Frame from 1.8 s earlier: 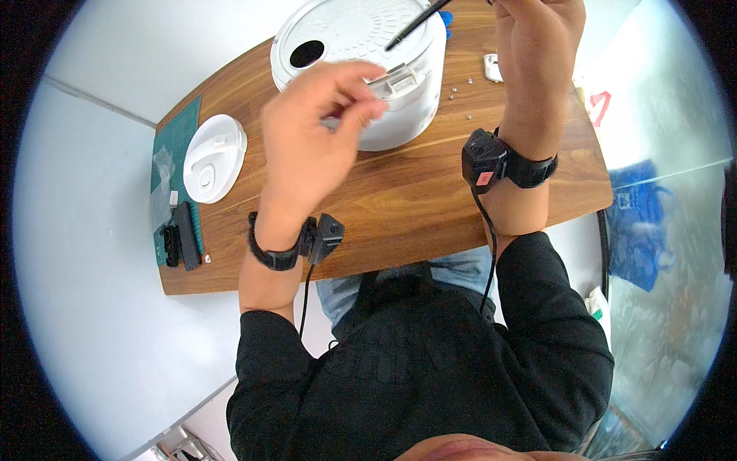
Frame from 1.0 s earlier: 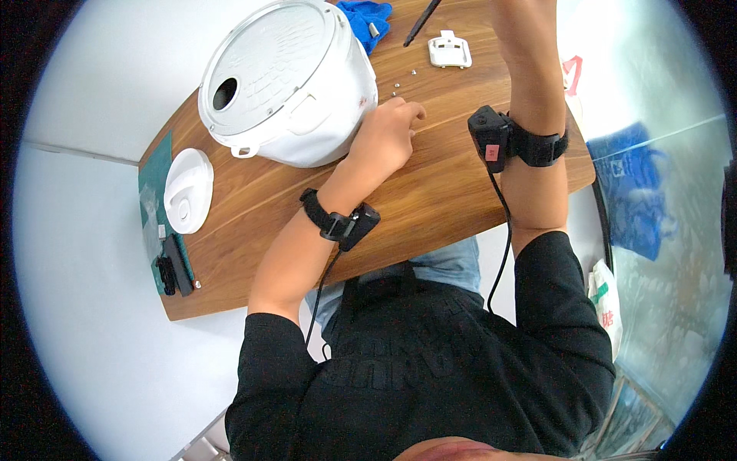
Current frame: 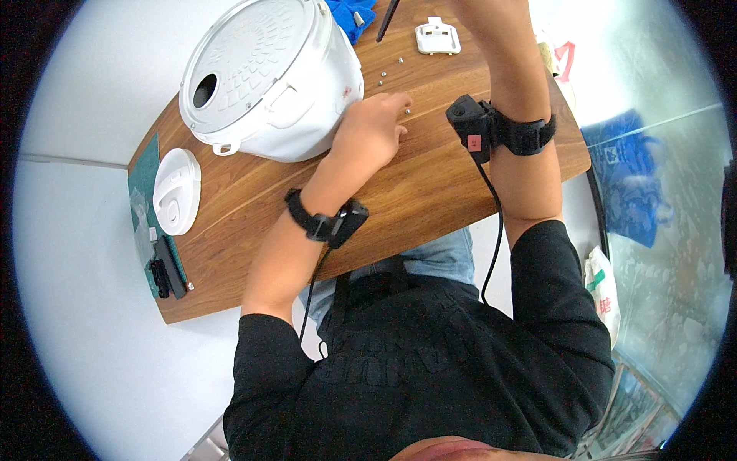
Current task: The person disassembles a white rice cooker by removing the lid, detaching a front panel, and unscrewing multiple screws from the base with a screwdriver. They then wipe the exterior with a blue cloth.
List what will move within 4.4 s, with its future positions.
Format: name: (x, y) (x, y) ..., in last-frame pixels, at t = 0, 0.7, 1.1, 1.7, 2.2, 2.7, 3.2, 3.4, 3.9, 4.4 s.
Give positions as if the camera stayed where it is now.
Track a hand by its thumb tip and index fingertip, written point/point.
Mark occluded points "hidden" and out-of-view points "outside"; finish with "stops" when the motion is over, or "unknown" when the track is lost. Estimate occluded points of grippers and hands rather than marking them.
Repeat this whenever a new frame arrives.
grey-handled screwdriver: (393, 7) outside outside outside (248, 4) (211, 28) (203, 28) (200, 30) (204, 28) (207, 35)
white rice cooker body: (279, 84) (272, 87) (270, 87) (270, 86) (270, 86) (251, 89) stops
round inner lid plate with hole: (248, 60) (253, 56) (246, 60) (245, 56) (248, 54) (230, 58) (242, 50) stops
left hand: (401, 126)/(403, 104) (227, 138)/(208, 98) (269, 137)/(238, 108) (277, 122)/(258, 89) (279, 120)/(261, 93) (239, 93)/(243, 74) (261, 74)/(275, 61) (261, 71)/(268, 59) (259, 69)/(271, 56) (255, 73)/(265, 59)
right hand: outside outside outside outside outside (157, 6)/outside (165, 12)/outside (162, 20)/outside (160, 5)/outside (171, 25)/outside

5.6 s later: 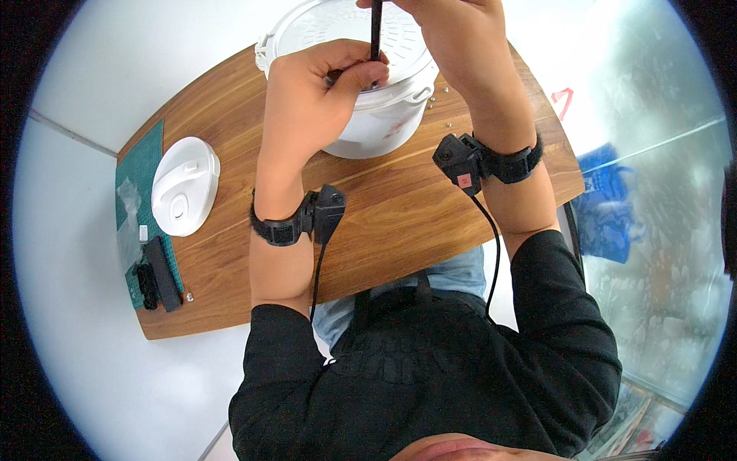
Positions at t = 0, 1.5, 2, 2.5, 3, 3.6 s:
grey-handled screwdriver: (377, 7) (394, 8) (388, 5) (396, 3) (401, 7) (507, 37)
small silver screw: hidden hidden hidden (376, 80) (366, 66) (458, 139)
left hand: (375, 68)/(378, 60) (390, 72)/(376, 60) (379, 87)/(386, 53) (385, 84)/(384, 65) (375, 67)/(378, 45) (445, 136)/(440, 127)

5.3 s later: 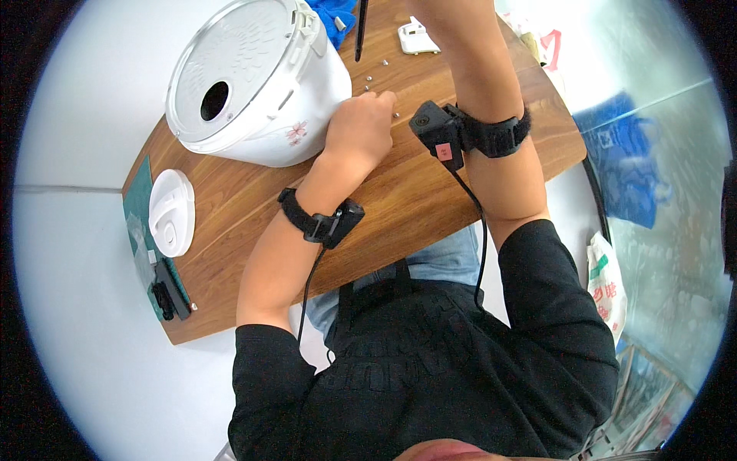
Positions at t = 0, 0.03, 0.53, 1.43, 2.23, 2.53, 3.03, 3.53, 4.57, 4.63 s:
grey-handled screwdriver: (363, 9) (365, 8) outside outside (224, 12) (226, 5) (167, 46) (170, 51) stops
white rice cooker body: (267, 90) (267, 90) (267, 90) (259, 89) (254, 97) (253, 95) (238, 102) stops
round inner lid plate with hole: (231, 69) (231, 69) (231, 69) (230, 67) (227, 74) (228, 67) (214, 74) (219, 68) stops
left hand: (379, 117)/(386, 109) (378, 117)/(386, 109) (199, 160)/(169, 129) (293, 125)/(246, 105) (263, 131)/(246, 103) (263, 131)/(246, 103) (230, 117)/(232, 93) (250, 88)/(252, 82) (249, 91)/(253, 73) (248, 92)/(254, 74)
right hand: outside outside outside outside outside outside (147, 29)/outside (141, 43)/(155, 13) (130, 39)/outside (124, 37)/outside

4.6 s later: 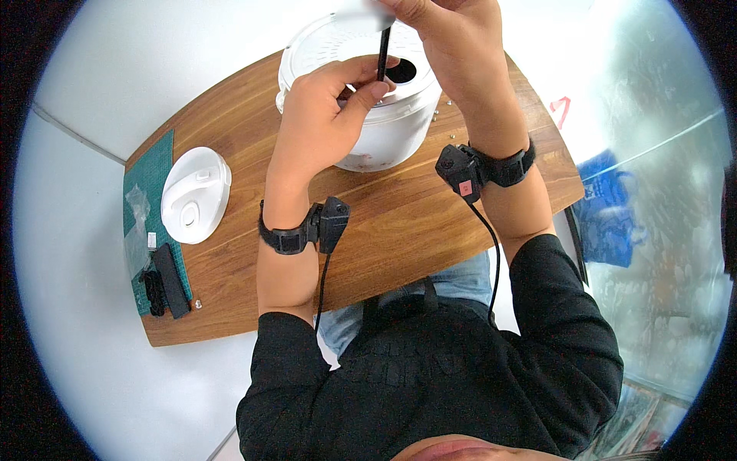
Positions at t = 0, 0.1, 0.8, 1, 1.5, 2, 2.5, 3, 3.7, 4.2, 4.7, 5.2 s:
grey-handled screwdriver: (385, 17) (382, 19) (381, 18) (398, 26) (401, 21) (393, 18) (397, 20) (396, 22) (400, 22) (445, 40) (488, 59) (489, 68)
small silver screw: (380, 101) (380, 101) (380, 101) hidden hidden hidden hidden (379, 95) (377, 86) (404, 104) (450, 166) (444, 175)
left hand: (383, 86)/(386, 73) (383, 86)/(387, 74) (383, 83)/(385, 76) (388, 80)/(385, 74) (393, 86)/(384, 78) (381, 99)/(386, 73) (382, 96)/(383, 72) (385, 98)/(381, 81) (390, 89)/(375, 75) (405, 110)/(403, 89) (446, 164)/(435, 165) (437, 176)/(435, 170)
right hand: outside outside outside outside outside outside outside outside outside outside (534, 6)/outside (535, 5)/outside

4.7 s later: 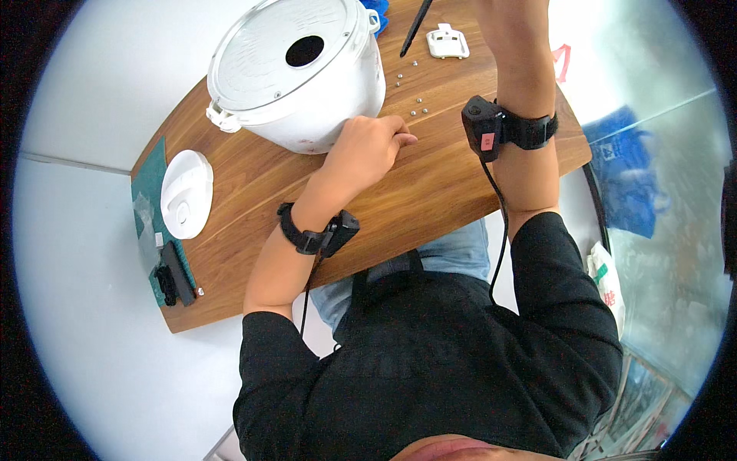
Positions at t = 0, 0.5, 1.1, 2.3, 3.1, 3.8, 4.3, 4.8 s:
grey-handled screwdriver: (425, 7) (432, 17) (415, 29) (411, 25) outside outside outside outside
white rice cooker body: (304, 76) (304, 76) (304, 76) (304, 76) (308, 76) (316, 79) (322, 71) (317, 72)
left hand: (411, 133)/(402, 135) (409, 145)/(408, 139) (410, 137)/(407, 131) (360, 178)/(360, 147) (301, 118)/(252, 80) (264, 120)/(250, 79) (322, 116)/(278, 76) (282, 112)/(248, 65)

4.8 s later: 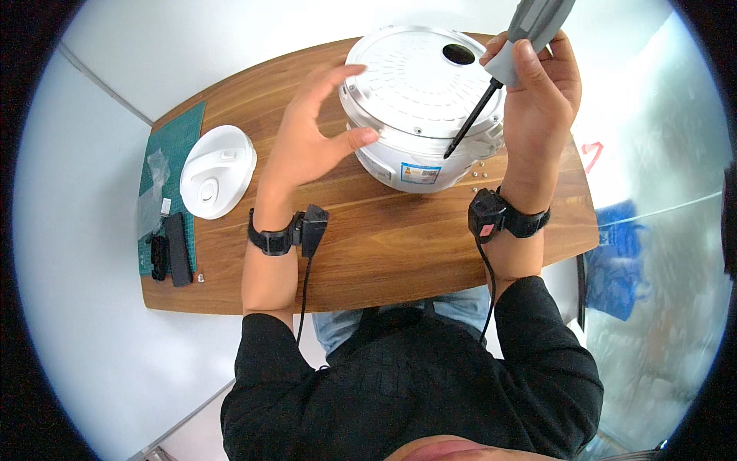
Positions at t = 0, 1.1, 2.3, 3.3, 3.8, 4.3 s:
grey-handled screwdriver: (504, 68) (509, 60) (312, 178) (320, 173) (511, 155) (531, 152)
round inner lid plate with hole: (421, 83) (413, 69) (276, 223) (284, 187) (273, 194) (273, 194)
left hand: (383, 137)/(359, 75) (357, 106)/(347, 63) (261, 268)/(252, 255) (272, 234)/(260, 214) (342, 220)/(344, 185) (462, 218)/(466, 190)
right hand: (529, 46)/(518, 22) (524, 40)/(515, 27) (290, 168)/(294, 145) (298, 161)/(303, 144) (523, 121)/(519, 81) (525, 131)/(546, 126)

